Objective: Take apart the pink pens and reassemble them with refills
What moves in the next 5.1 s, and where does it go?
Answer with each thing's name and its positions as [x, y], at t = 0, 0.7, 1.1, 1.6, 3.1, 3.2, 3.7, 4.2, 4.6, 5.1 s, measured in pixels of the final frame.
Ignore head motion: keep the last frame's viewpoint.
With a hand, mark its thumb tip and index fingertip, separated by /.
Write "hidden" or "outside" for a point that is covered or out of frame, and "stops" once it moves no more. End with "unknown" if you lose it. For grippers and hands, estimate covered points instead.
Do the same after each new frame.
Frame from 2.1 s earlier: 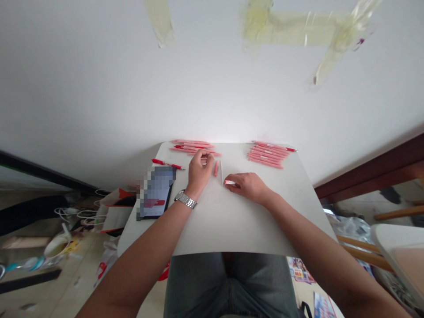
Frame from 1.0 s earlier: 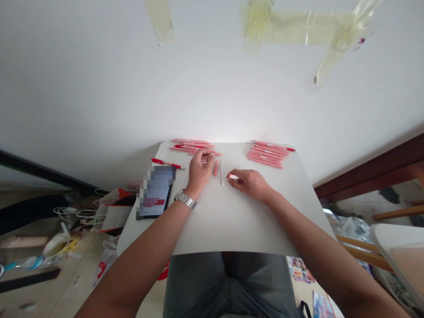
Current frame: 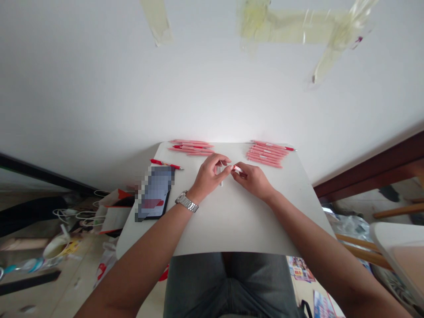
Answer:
pink pen barrel: [238, 170] [237, 169] [237, 167] [236, 166] [237, 161] [237, 159] [239, 156] [239, 156] [239, 158] [240, 160]
right hand: [234, 173]/[235, 175] [234, 174]/[234, 176] [235, 171]/[232, 167] [236, 168]/[233, 167] [244, 158]/[244, 157] [245, 157]/[245, 157] [248, 155]/[251, 155] [248, 155]/[248, 157] [247, 156]/[249, 159] [247, 155]/[253, 159]

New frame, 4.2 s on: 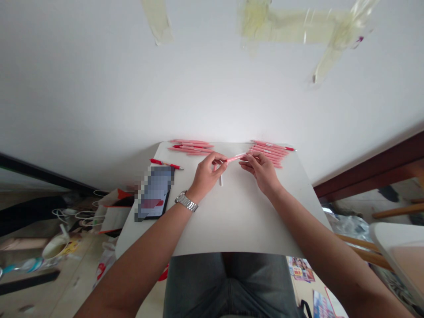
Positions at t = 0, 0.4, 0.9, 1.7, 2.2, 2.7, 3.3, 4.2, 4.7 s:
small pink pen tip: hidden hidden [228, 164] [222, 158] [223, 160] [218, 194] [218, 194] [229, 194] [228, 195]
left hand: [227, 164]/[227, 160] [228, 164]/[227, 161] [230, 166]/[229, 163] [221, 158]/[224, 157] [222, 161]/[225, 159] [226, 165]/[227, 165] [224, 163]/[225, 165] [233, 188]/[229, 180] [233, 197]/[231, 184]

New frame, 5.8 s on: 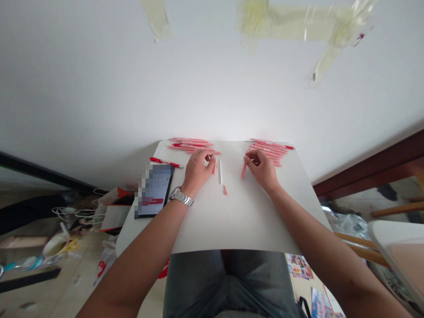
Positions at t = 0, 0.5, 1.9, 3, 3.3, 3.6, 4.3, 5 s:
left hand: [213, 158]/[216, 156] [212, 159]/[213, 159] [211, 159]/[212, 163] [212, 160]/[212, 162] [212, 160]/[213, 162] [212, 160]/[213, 162] [212, 160]/[212, 162] [229, 166]/[228, 163]
right hand: [246, 157]/[247, 157] [243, 164]/[242, 163] [246, 158]/[251, 164] [245, 160]/[249, 165] [240, 166]/[247, 169] [238, 171]/[246, 172] [240, 167]/[247, 171] [242, 160]/[243, 164]

